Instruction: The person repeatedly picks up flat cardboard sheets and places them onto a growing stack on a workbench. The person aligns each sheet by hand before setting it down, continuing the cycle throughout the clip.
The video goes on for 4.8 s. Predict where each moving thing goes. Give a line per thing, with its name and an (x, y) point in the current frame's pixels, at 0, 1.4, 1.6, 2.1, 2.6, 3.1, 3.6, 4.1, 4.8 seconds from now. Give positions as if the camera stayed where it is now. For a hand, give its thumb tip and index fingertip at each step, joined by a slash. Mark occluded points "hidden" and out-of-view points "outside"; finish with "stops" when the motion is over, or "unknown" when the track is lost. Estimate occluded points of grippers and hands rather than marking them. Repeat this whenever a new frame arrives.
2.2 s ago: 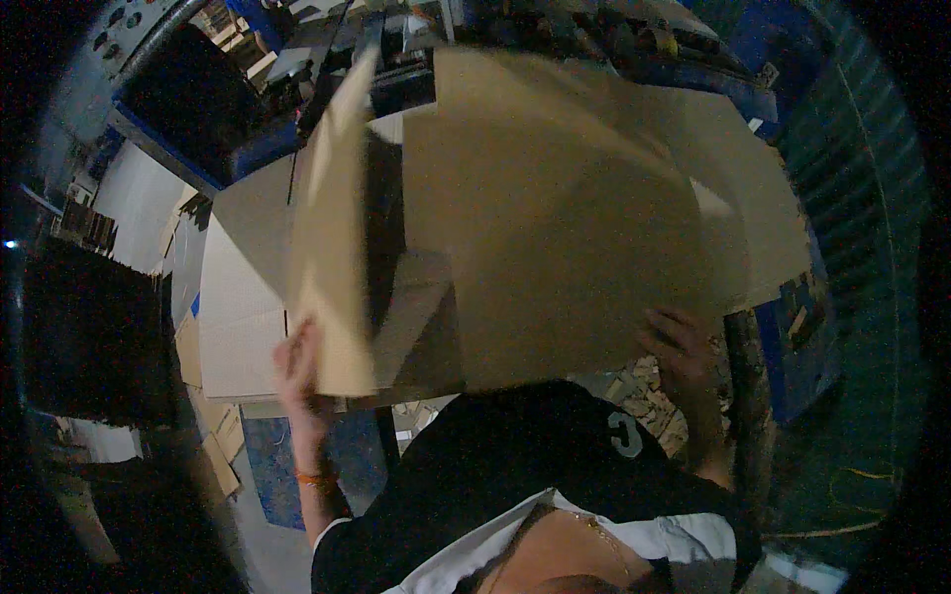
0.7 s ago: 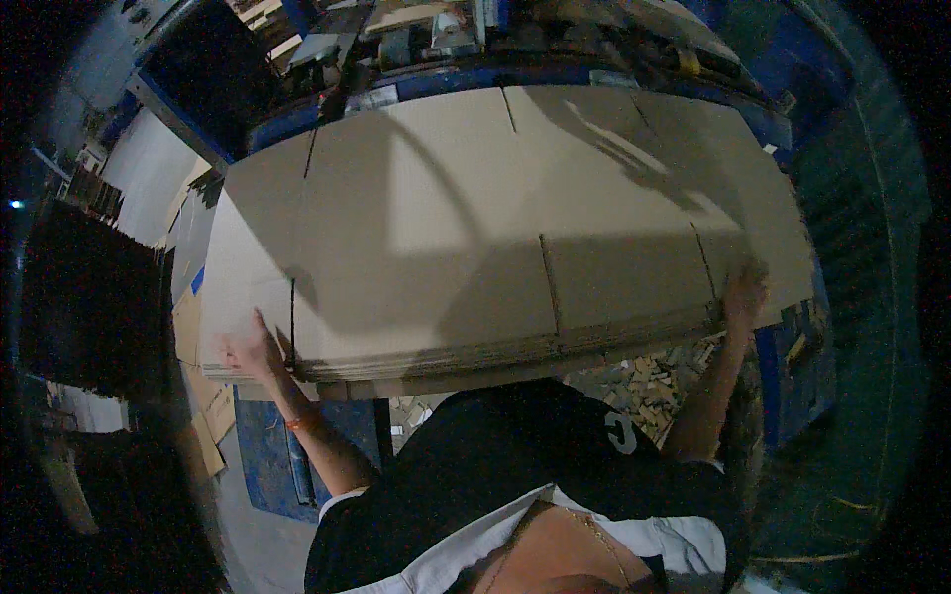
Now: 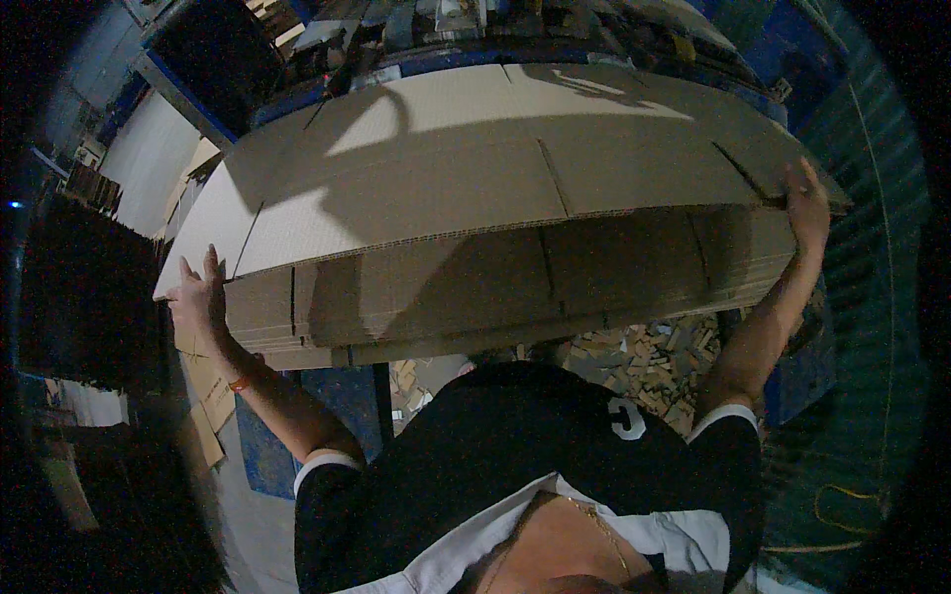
slotted brown cardboard sheet: (498, 148) (505, 152) (499, 101) (494, 29) hidden hidden hidden hidden hidden
slotted brown cardboard sheet: (498, 267) (498, 267) (498, 267) (498, 267) (541, 166) (518, 197) (494, 98) (495, 19) hidden
slotted brown cardboard sheet: hidden hidden hidden hidden hidden (531, 170) (531, 170) (531, 170) (526, 151)
left hand: (209, 259)/(177, 263) (375, 240)/(389, 200) (389, 152)/(399, 118) (259, 248)/(230, 249) (215, 293)/(212, 277) (390, 320)/(412, 283) (396, 164)/(401, 124) (257, 227)/(228, 230) (176, 295)/(169, 287)
right hand: (787, 169)/(807, 148) (635, 244)/(627, 197) (615, 167)/(611, 128) (767, 246)/(772, 249) (834, 235)/(861, 236) (605, 328)/(584, 316) (588, 175)/(580, 133) (710, 211)/(735, 199) (776, 214)/(783, 211)

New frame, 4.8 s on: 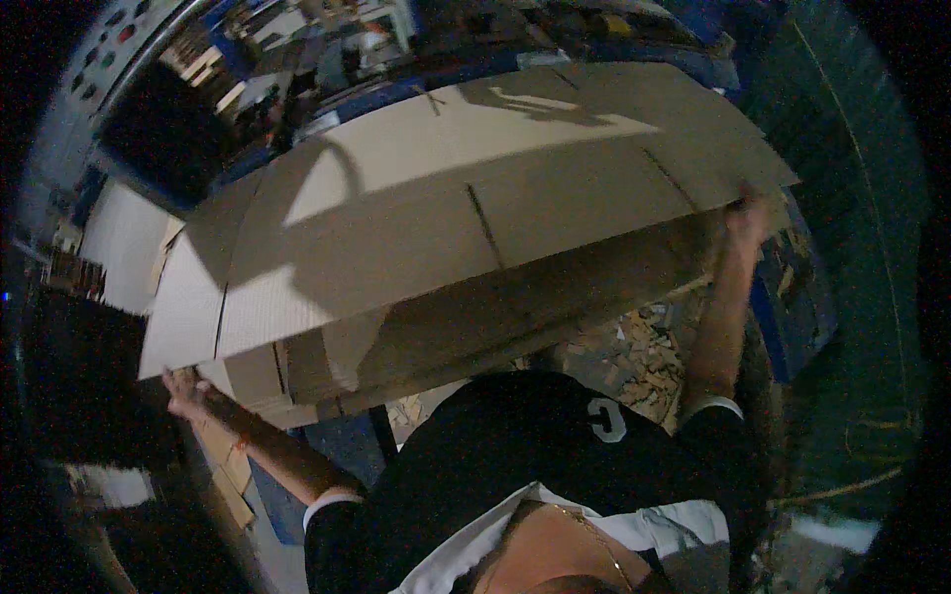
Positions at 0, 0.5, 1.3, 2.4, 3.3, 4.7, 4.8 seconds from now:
slotted brown cardboard sheet: (453, 186) (466, 236) (420, 99) hidden hidden hidden hidden
slotted brown cardboard sheet: (483, 312) (483, 312) (483, 312) (446, 209) (452, 190) stops
left hand: (172, 373)/(165, 365) (340, 368)/(341, 339) (345, 173)/(333, 131) (201, 392)/(195, 391) (350, 321)/(363, 285) (301, 200)/(270, 199) (341, 261)/(301, 216)
right hand: (743, 177)/(750, 171) (631, 325)/(611, 311) (526, 137)/(523, 102) (774, 155)/(784, 142) (617, 257)/(595, 235) (456, 176)/(464, 153) (542, 214)/(536, 167)

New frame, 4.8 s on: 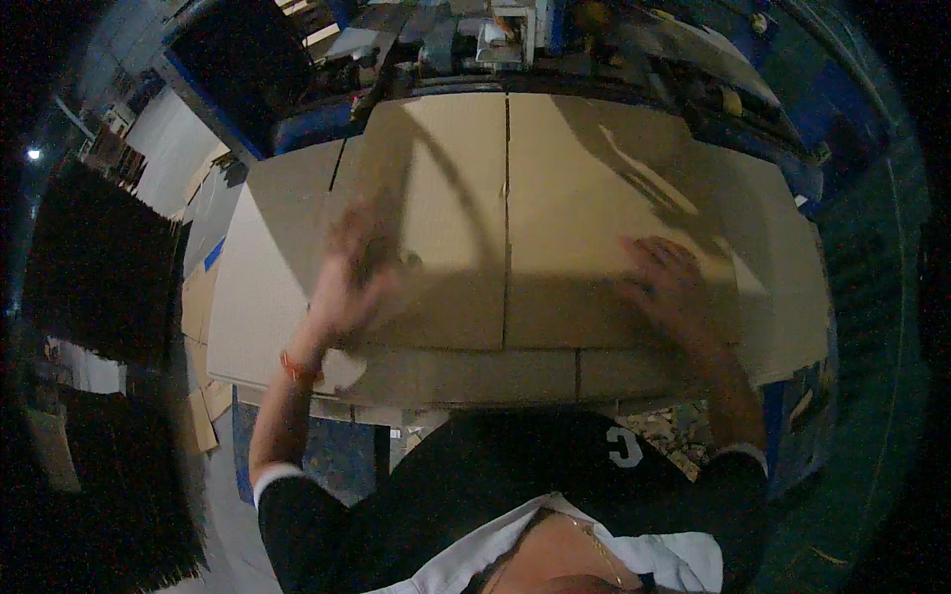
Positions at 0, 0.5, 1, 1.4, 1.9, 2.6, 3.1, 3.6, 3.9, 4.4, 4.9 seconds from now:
slotted brown cardboard sheet: (528, 223) (528, 180) (512, 134) (524, 99) hidden hidden hidden hidden hidden hidden hidden
slotted brown cardboard sheet: (520, 374) (520, 374) (520, 374) (520, 374) (520, 374) (563, 240) (546, 251) (529, 309) (532, 287) (527, 172) (535, 65)
stack of flat cardboard sheets: (513, 404) (513, 404) (513, 404) (513, 404) (535, 388) (517, 365) stops
left hand: (402, 273)/(371, 210) (396, 278)/(386, 222) (390, 171)/(383, 138) (367, 144)/(345, 111) (255, 316)/(233, 312) (247, 327)/(235, 319) (185, 263)/(160, 251) (239, 340)/(233, 317) (393, 381)/(417, 354) (398, 236)/(412, 195) (270, 261)/(239, 243)
right hand: (615, 292)/(625, 240) (664, 303)/(668, 251) (642, 209)/(661, 185) (646, 170)/(661, 161) (706, 381)/(722, 390) (765, 331)/(776, 342) (816, 303)/(826, 312) (782, 387)/(810, 371) (641, 417)/(633, 400) (630, 277)/(629, 230) (755, 302)/(778, 300)

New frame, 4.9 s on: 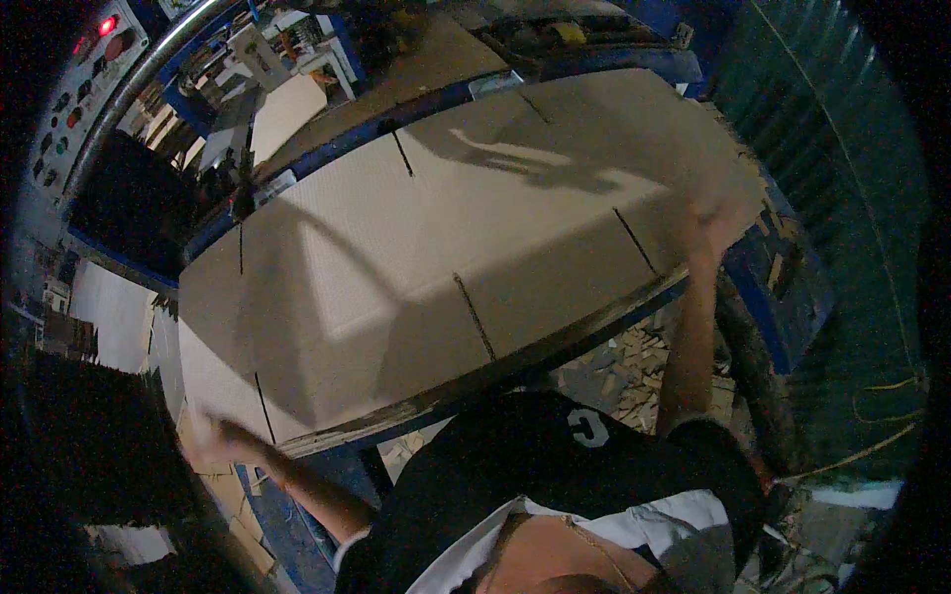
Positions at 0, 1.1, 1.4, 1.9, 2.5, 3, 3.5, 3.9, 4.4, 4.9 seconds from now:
slotted brown cardboard sheet: (446, 238) (411, 232) (410, 284) (424, 251) (384, 138) (314, 100) hidden hidden hidden hidden
slotted brown cardboard sheet: hidden (460, 338) (460, 338) (460, 338) (460, 338) (450, 232) (422, 244) (436, 277) (392, 201) (368, 140)
left hand: (222, 368)/(190, 363) (165, 394)/(159, 385) (219, 437)/(198, 418) (345, 390)/(352, 352) (297, 219)/(279, 186) (235, 415)/(214, 416) (193, 412)/(196, 403) (333, 415)/(332, 388) (318, 320)/(311, 278) (272, 280)/(221, 268)
right hand: (670, 196)/(695, 183) (755, 168)/(751, 156) (721, 280)/(743, 244) (571, 315)/(550, 286) (486, 161)/(486, 125) (679, 220)/(705, 202) (740, 186)/(747, 171) (611, 343)/(595, 329) (567, 222)/(557, 186) (587, 172)/(592, 133)

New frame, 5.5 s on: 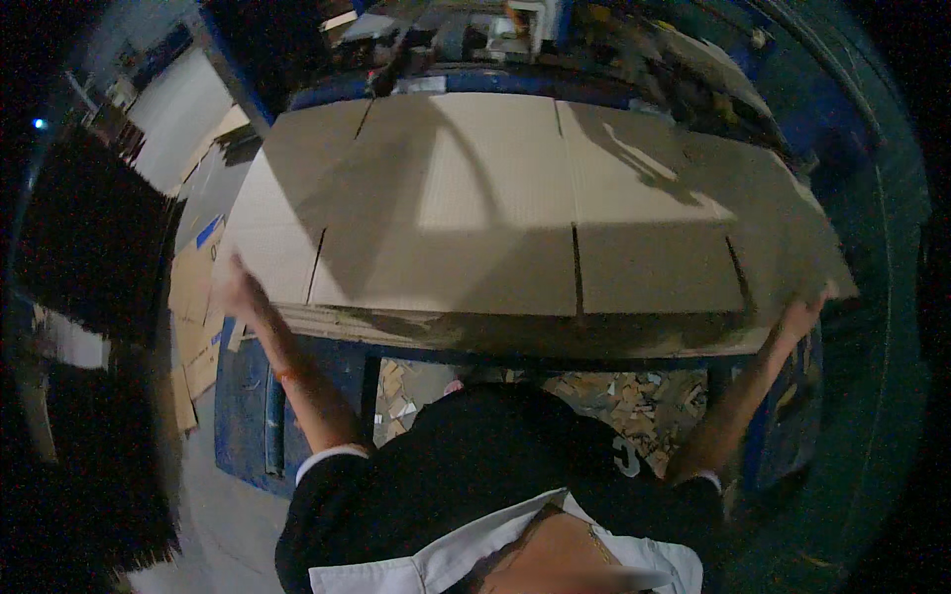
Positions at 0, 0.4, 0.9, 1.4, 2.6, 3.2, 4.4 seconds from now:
slotted brown cardboard sheet: (520, 208) (534, 215) (539, 223) (539, 105) hidden hidden hidden
slotted brown cardboard sheet: hidden hidden (285, 206) (285, 206) (536, 174) (528, 215) (532, 216)
left hand: (234, 249)/(233, 264) (224, 263)/(227, 254) (395, 307)/(422, 275) (420, 129)/(427, 88) (195, 186)/(193, 168) (212, 224)/(209, 209) (338, 158)/(335, 168)
right hand: (800, 284)/(820, 278) (819, 297)/(838, 284) (644, 354)/(633, 332) (622, 184)/(628, 150) (834, 295)/(827, 299) (832, 288)/(864, 286) (714, 208)/(710, 207)

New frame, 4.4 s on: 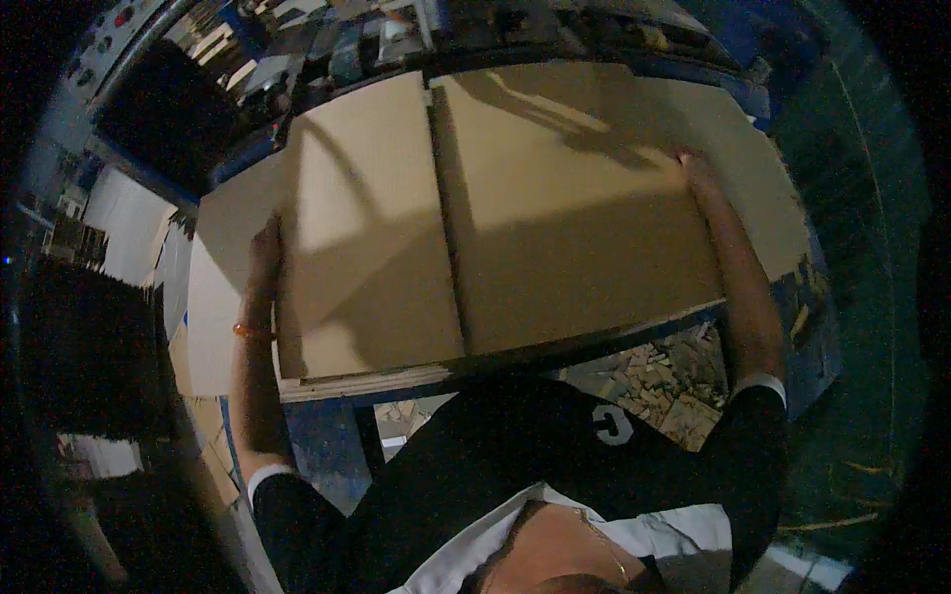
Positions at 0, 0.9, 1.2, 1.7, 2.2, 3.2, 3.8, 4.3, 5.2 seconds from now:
slotted brown cardboard sheet: (483, 215) (472, 203) (449, 135) (450, 37) hidden hidden hidden hidden hidden
slotted brown cardboard sheet: (223, 275) (223, 275) (223, 275) (552, 199) (499, 215) (451, 141) (429, 32) hidden hidden
slotted brown cardboard sheet: hidden hidden hidden hidden (496, 331) (496, 331) (476, 225) (466, 196) (474, 192)
left hand: (273, 221)/(276, 230) (383, 337)/(364, 276) (322, 223)/(323, 186) (238, 299)/(208, 299) (179, 376)/(171, 365) (352, 232)/(345, 188) (222, 356)/(216, 371) (161, 342)/(156, 334) (339, 325)/(345, 286)
right hand: (675, 150)/(671, 150) (652, 292)/(650, 238) (609, 194)/(616, 162) (738, 238)/(767, 235) (803, 225)/(809, 212) (611, 201)/(599, 169) (750, 252)/(766, 244) (800, 215)/(808, 208) (617, 274)/(605, 234)

